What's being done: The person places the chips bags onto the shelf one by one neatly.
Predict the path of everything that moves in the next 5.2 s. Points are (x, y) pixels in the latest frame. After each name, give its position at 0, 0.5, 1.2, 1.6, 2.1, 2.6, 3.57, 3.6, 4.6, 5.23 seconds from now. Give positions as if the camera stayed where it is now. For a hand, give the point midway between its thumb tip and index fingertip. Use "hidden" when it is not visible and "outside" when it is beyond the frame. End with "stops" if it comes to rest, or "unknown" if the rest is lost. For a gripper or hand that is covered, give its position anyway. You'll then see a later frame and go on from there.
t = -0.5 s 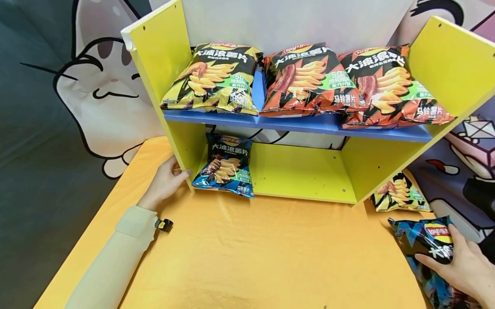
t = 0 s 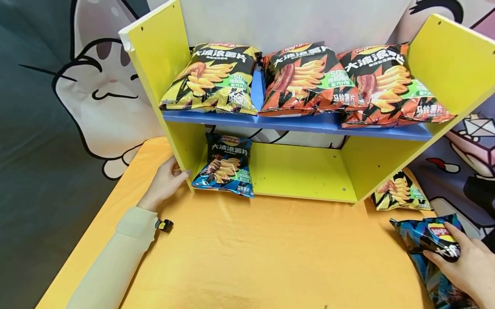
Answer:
blue and black Lay's chips bag: (444, 264) (427, 260) (343, 251) (308, 246) (302, 239) (300, 242) (302, 242) (302, 242) (302, 241) (310, 225)
right hand: (446, 240) (422, 239) (328, 231) (296, 226) (289, 223) (284, 224) (308, 227) (309, 227) (307, 241) (322, 232)

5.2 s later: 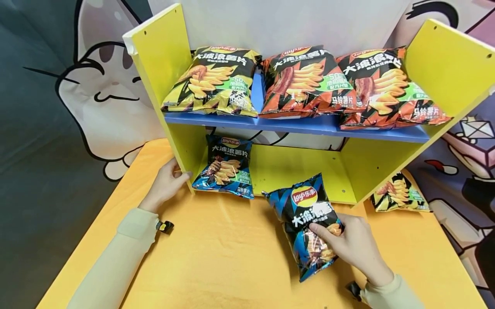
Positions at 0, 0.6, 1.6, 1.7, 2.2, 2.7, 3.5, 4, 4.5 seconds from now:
blue and black Lay's chips bag: (309, 226) (298, 188) (276, 166) stops
right hand: (322, 232) (310, 193) (283, 170) (283, 168) (281, 158) (284, 159) (303, 169) (336, 186) (380, 192)

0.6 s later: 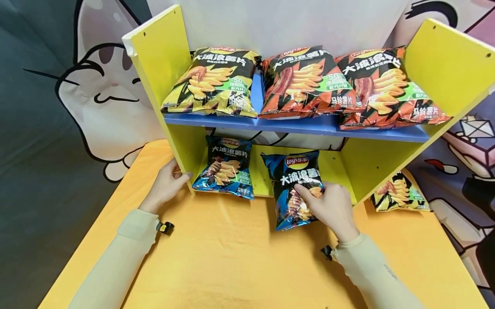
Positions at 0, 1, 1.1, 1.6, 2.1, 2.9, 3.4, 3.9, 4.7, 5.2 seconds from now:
blue and black Lay's chips bag: (298, 188) (276, 166) stops
right hand: (310, 194) (283, 170) (283, 168) (281, 159) (284, 159) (303, 169) (336, 186) (381, 192) (411, 175) (399, 176)

